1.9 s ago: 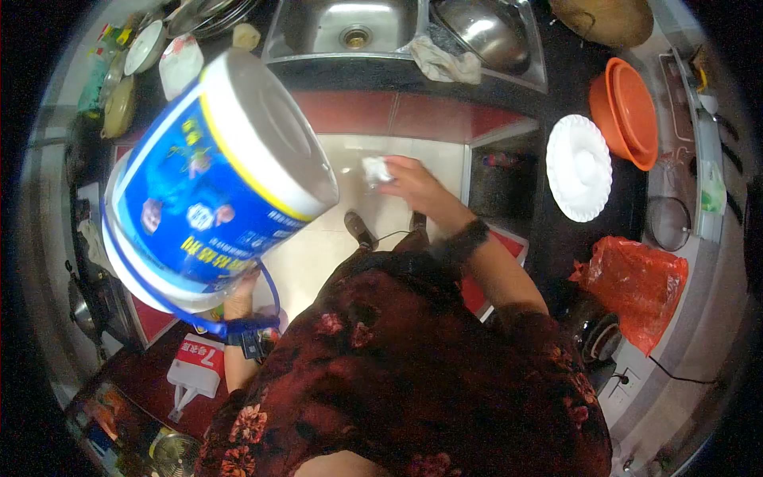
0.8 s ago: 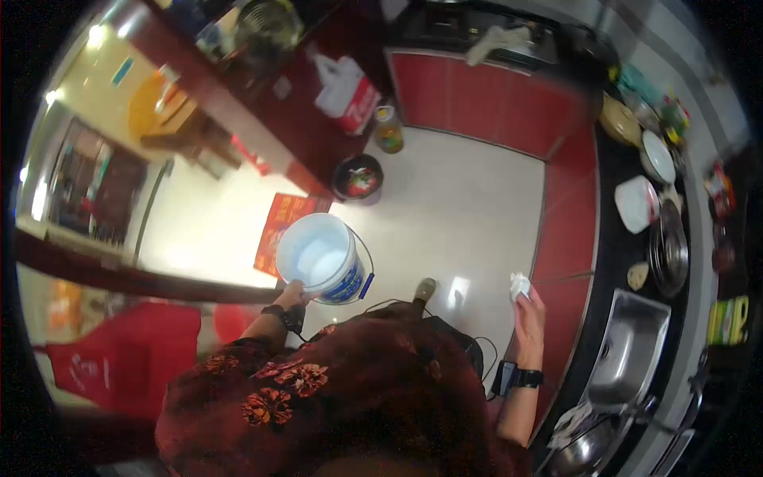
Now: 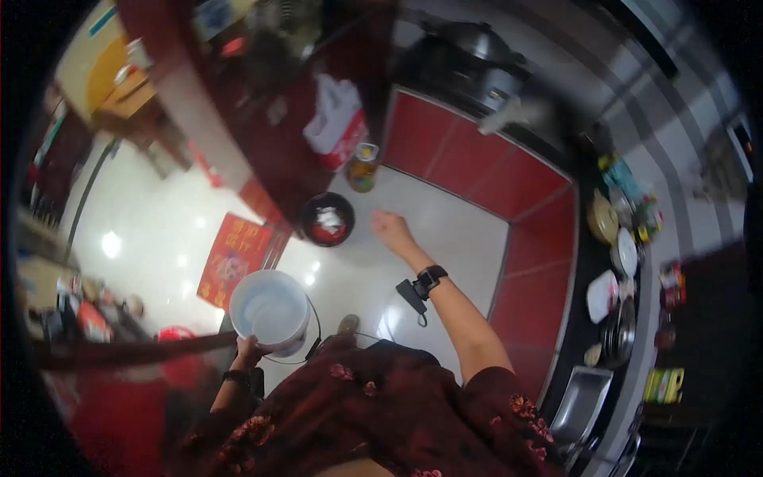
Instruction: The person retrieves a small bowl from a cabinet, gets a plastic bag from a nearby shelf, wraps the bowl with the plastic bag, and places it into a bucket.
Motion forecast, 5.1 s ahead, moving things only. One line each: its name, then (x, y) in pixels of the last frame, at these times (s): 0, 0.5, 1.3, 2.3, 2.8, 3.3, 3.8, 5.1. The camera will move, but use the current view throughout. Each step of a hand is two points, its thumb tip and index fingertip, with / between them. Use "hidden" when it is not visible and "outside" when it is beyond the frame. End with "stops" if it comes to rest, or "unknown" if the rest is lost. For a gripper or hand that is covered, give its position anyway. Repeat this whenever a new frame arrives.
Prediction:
white plastic bucket with blue label: (271, 311) (377, 267) (520, 267) (543, 267) (527, 238) (495, 204) (483, 185) (495, 260)
red cabinet door: (528, 310) (528, 310) (528, 310) (528, 310) (528, 310) (530, 298) (519, 309) (509, 352)
left hand: (264, 339)/(263, 331) (343, 269)/(344, 255) (514, 221)/(504, 222) (491, 206)/(486, 215) (512, 218)/(505, 216) (476, 193)/(476, 187) (467, 167)/(463, 167) (483, 240)/(483, 233)
right hand: (372, 223)/(373, 213) (458, 314)/(469, 307) (536, 299)/(533, 295) (551, 296)/(547, 296) (542, 265)/(538, 264) (568, 275)/(565, 274) (544, 278)/(543, 280) (550, 245)/(553, 252)

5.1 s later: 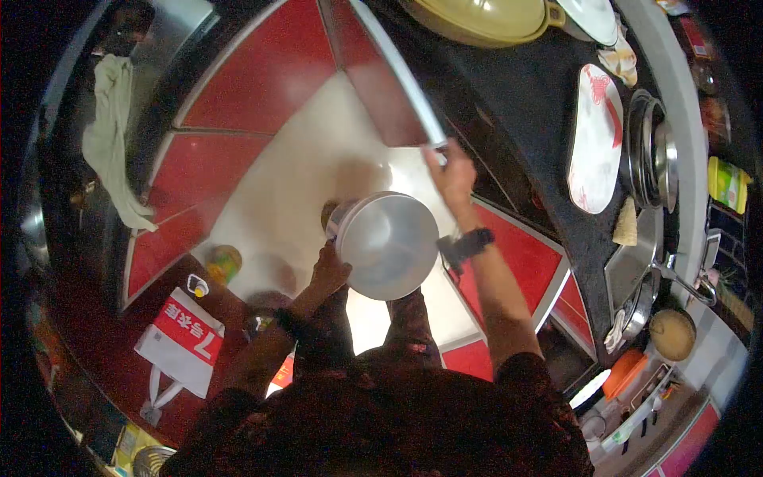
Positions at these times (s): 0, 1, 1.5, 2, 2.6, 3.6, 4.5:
white plastic bucket with blue label: (385, 244) (401, 175) (389, 149) (389, 154) (395, 142) stops
red cabinet door: (384, 78) (303, 100) stops
left hand: (344, 261)/(333, 239) (365, 169)/(368, 149) (359, 130)/(362, 122) (359, 120)/(361, 120) (357, 118)/(361, 113) (357, 120)/(361, 109) (360, 123)/(356, 107)
right hand: (424, 145)/(442, 140) (393, 134)/(393, 125) (424, 153)/(431, 145) (424, 158)/(423, 158) (428, 159)/(422, 159) (420, 159)/(423, 154) (415, 158)/(418, 150)

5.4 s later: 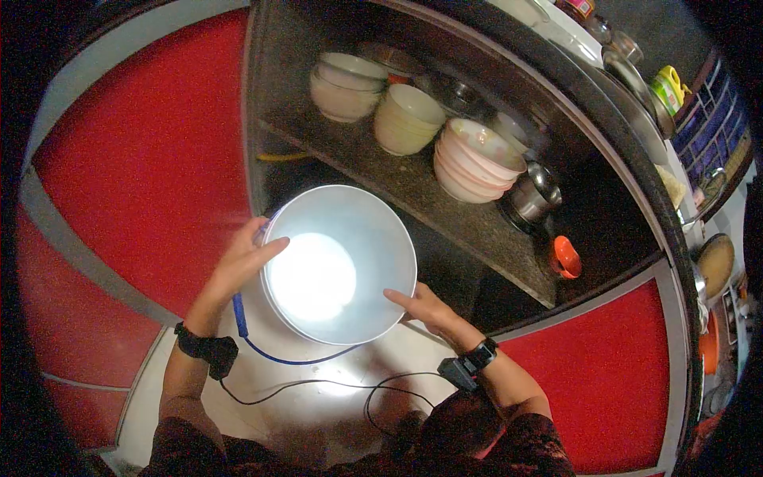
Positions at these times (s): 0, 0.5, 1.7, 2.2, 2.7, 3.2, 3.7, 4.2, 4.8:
white plastic bucket with blue label: (339, 265) (335, 267) (320, 285) (324, 284) (321, 281) (332, 280) stops
left hand: (285, 238)/(274, 221) (284, 238)/(272, 224) (282, 246)/(272, 246) (283, 247)/(276, 244) (271, 242)/(269, 235) (282, 241)/(282, 234) stops
right hand: (387, 289)/(384, 284) (382, 292)/(380, 288) (374, 308)/(375, 307) (373, 307)/(373, 306) (368, 309)/(365, 306) (377, 307)/(372, 307) stops

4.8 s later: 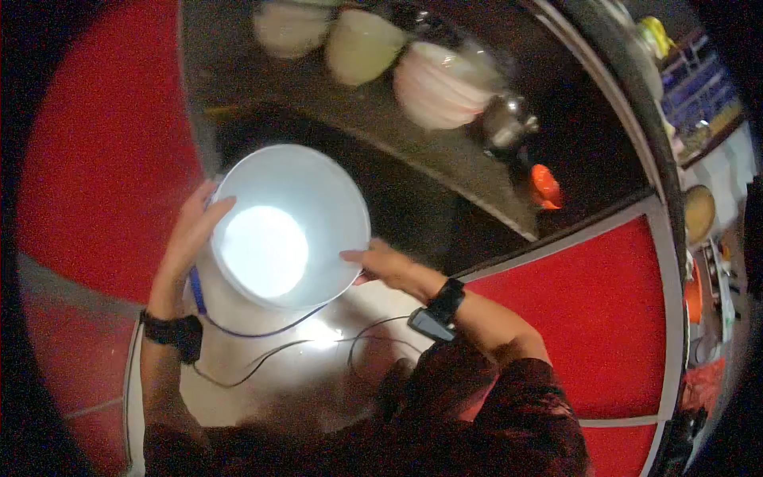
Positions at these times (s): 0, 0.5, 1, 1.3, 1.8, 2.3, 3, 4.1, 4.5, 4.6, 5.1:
white plastic bucket with blue label: (290, 227) (287, 220) (293, 217) (289, 218) (299, 227) (316, 262) (318, 271) (324, 285) (321, 287) (321, 290) (310, 288)
light blue lidded bowl with loop handles: hidden hidden hidden hidden hidden hidden hidden hidden (537, 114) (533, 114) (495, 121)
right hand: (342, 252)/(338, 248) (347, 245)/(341, 243) (349, 243)/(342, 242) (349, 241)/(343, 241) (448, 161)/(465, 144) (542, 116)/(553, 111) (526, 131)/(536, 123) (544, 127)/(535, 116) (558, 124)/(549, 114) unknown

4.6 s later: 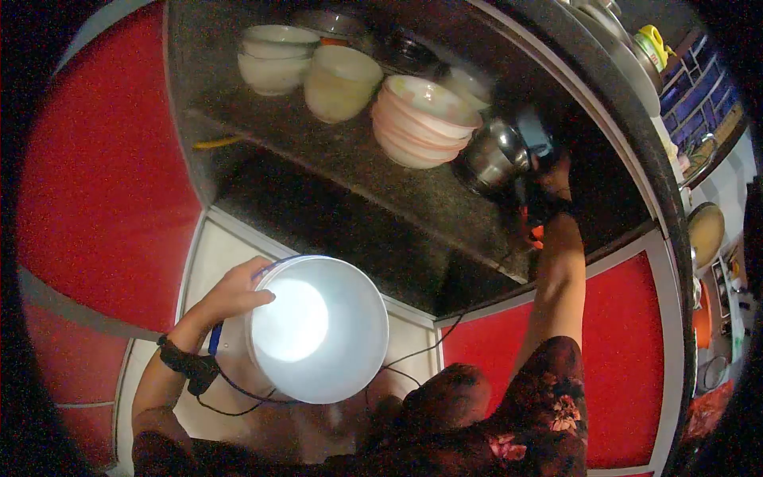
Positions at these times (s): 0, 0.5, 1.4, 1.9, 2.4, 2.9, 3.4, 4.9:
white plastic bucket with blue label: (316, 329) (305, 327) (292, 333) (294, 317) (272, 308) (259, 315) (247, 382) hidden
light blue lidded bowl with loop handles: (528, 139) (481, 160) (291, 340) (286, 322) (296, 332) (294, 345) (359, 409) hidden
left hand: (269, 294)/(275, 268) (257, 291)/(260, 272) (247, 295)/(249, 270) (250, 283)/(246, 260) (261, 312)/(255, 282) (245, 333)/(227, 295) (155, 426)/(106, 347) unknown

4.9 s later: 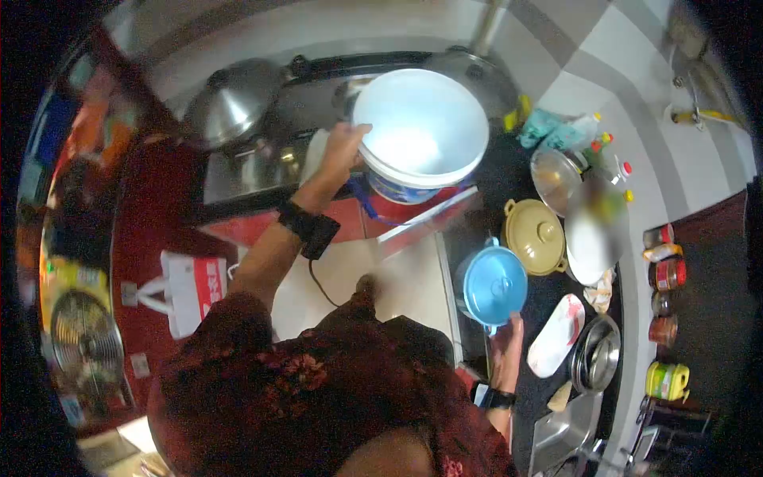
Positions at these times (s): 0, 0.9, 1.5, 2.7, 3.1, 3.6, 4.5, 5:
white plastic bucket with blue label: (420, 134) (419, 117) (422, 117) (446, 113) (442, 116) (437, 118) (443, 115) (440, 112)
light blue lidded bowl with loop handles: (494, 285) (488, 151) stops
yellow pot lid: (536, 235) (536, 235) (536, 235) (564, 253) (557, 322) (557, 326) (564, 313) (569, 313)
left hand: (369, 124)/(364, 126) (374, 110)/(368, 112) (381, 109)/(373, 115) (404, 105)/(406, 114) (397, 108)/(399, 119) stops
right hand: (517, 311)/(508, 305) (496, 159)/(489, 162) (513, 187)/(523, 181) (578, 251)/(592, 249) (567, 316)/(576, 319) (565, 320)/(572, 324) (577, 298)/(584, 301) (557, 228)/(545, 231)

